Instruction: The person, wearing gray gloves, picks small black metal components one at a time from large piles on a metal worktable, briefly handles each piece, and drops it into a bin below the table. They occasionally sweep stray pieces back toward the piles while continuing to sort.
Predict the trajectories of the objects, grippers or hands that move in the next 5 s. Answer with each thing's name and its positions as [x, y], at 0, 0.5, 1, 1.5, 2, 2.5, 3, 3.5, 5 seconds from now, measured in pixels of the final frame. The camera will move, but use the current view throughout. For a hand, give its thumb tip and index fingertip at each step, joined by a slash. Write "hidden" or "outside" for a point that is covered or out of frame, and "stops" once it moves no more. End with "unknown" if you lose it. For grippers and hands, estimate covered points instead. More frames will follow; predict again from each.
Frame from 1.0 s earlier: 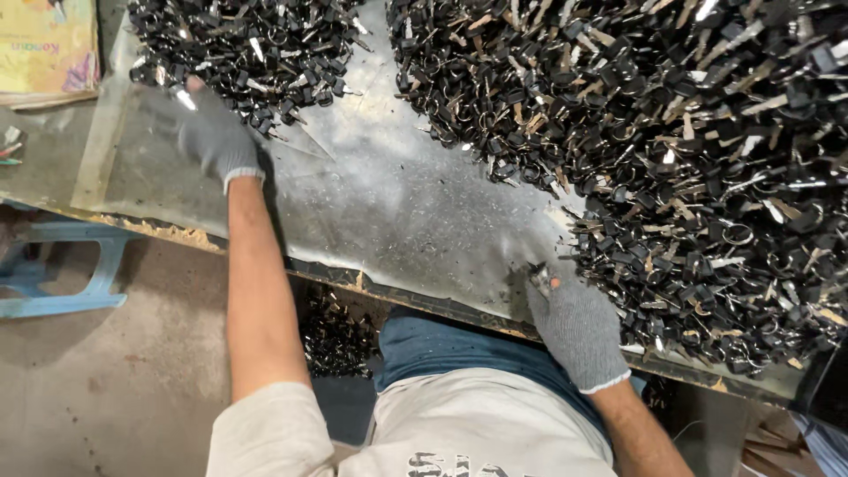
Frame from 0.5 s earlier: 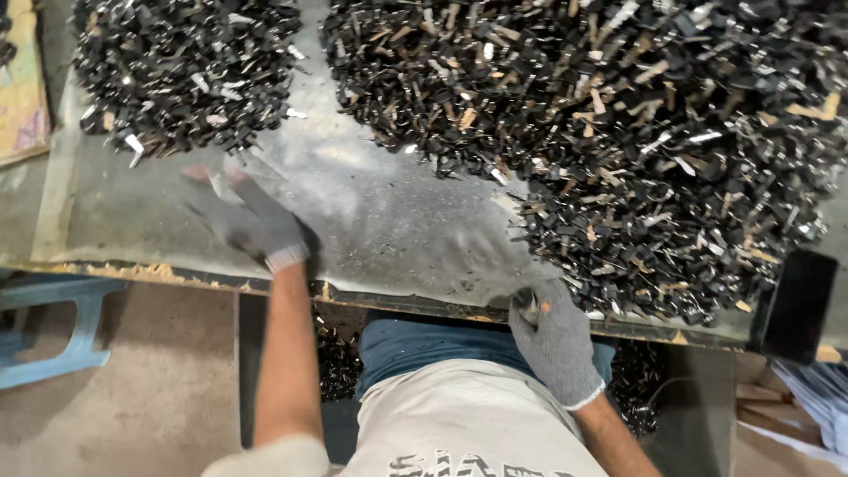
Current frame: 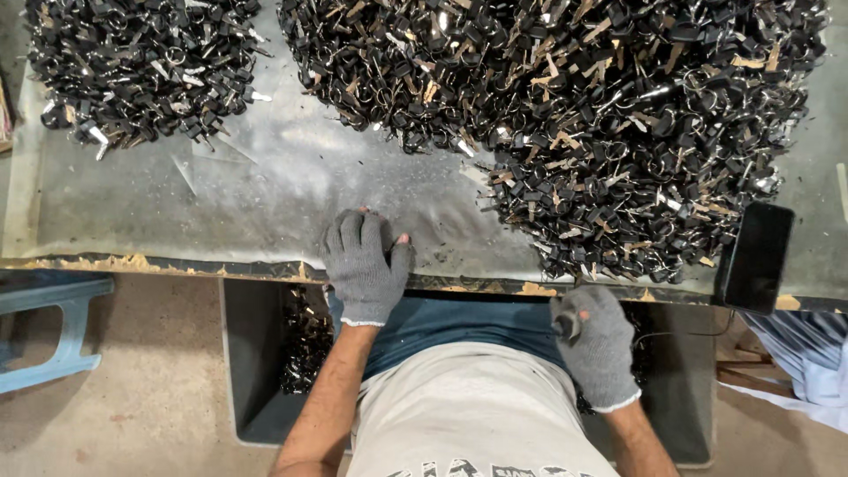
small metal lock cylinder: [566, 323] [552, 280] [549, 286] [554, 292] [549, 273] [480, 227] [533, 229] [523, 261] [486, 219]
black-headed keys on ring: hidden hidden hidden hidden hidden hidden [511, 222] [481, 253] [398, 218]
left hand: [404, 238]/[375, 214] [406, 234]/[377, 205] [407, 229]/[376, 196] [411, 224]/[380, 192] [409, 228]/[379, 202] [407, 233]/[377, 202] [493, 297]/[490, 265] [464, 263]/[456, 241] [385, 218]/[385, 204]
right hand: [552, 307]/[564, 302] [554, 292]/[552, 266] [539, 280]/[553, 270] [542, 279]/[552, 273] [550, 280]/[553, 267] [485, 238]/[485, 218] [531, 235]/[537, 221] [513, 260]/[521, 244] [474, 235]/[471, 200]

